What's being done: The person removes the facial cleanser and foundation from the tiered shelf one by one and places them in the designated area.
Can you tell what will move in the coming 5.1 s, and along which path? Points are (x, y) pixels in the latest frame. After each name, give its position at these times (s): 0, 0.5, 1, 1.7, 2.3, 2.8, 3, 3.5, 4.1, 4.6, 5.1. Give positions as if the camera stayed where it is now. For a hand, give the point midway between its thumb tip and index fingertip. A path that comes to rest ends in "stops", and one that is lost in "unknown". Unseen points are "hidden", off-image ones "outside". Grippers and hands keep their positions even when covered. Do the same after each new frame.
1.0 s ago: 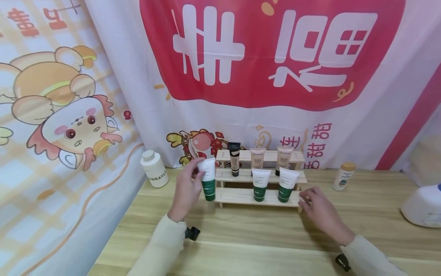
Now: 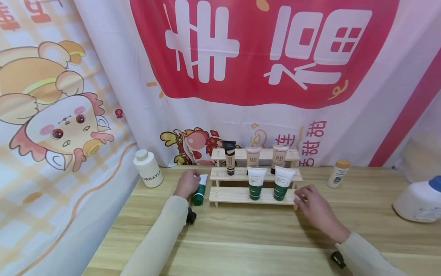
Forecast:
white and green cleanser tube: (256, 183) (256, 183) (256, 183) (227, 183) (185, 190) (193, 189) stops
left hand: (197, 177) (220, 167) (252, 176) (220, 171) (181, 174) (187, 176) (187, 176) (189, 167) (236, 166) (278, 173) (278, 175)

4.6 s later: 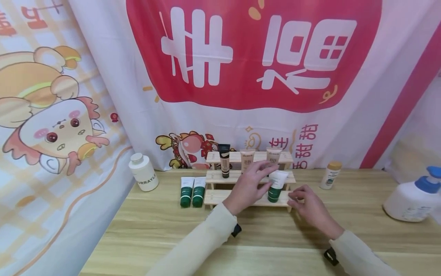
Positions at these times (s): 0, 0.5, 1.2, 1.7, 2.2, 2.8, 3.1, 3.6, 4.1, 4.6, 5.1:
white and green cleanser tube: (276, 186) (275, 186) (206, 185) (170, 190) (172, 193) (171, 193) stops
black and beige foundation tube: (225, 161) (225, 161) (225, 161) (225, 161) (225, 161) (225, 161) (225, 161) (225, 161) (224, 161) (212, 173) (191, 222)
left hand: (272, 174) (271, 177) (204, 170) (169, 173) (169, 181) (172, 178) (201, 156) (221, 153) (222, 153) (211, 161) (197, 199)

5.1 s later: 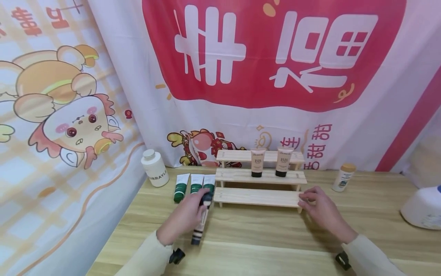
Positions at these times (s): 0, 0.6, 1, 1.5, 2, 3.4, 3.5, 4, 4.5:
black and beige foundation tube: (202, 219) (202, 231) stops
beige BB cream tube: (257, 163) (257, 163) (257, 163) (257, 163) (257, 163) (205, 195) (195, 206) (187, 225) (188, 224)
left hand: (206, 196) (203, 211) (204, 210) (226, 175) (253, 156) (204, 181) (196, 191) (188, 210) (188, 210)

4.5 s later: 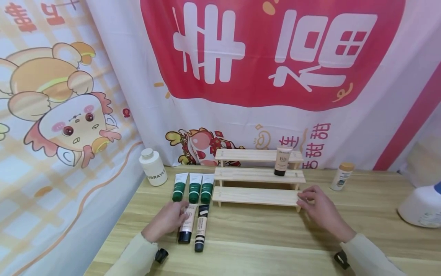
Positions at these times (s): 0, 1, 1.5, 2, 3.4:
beige BB cream tube: (187, 223) (188, 218) (188, 214) (188, 214) hidden
beige BB cream tube: (282, 161) (282, 161) (282, 161) (282, 161) (240, 166)
left hand: (187, 209) (225, 177) (268, 159) (280, 152) (238, 155)

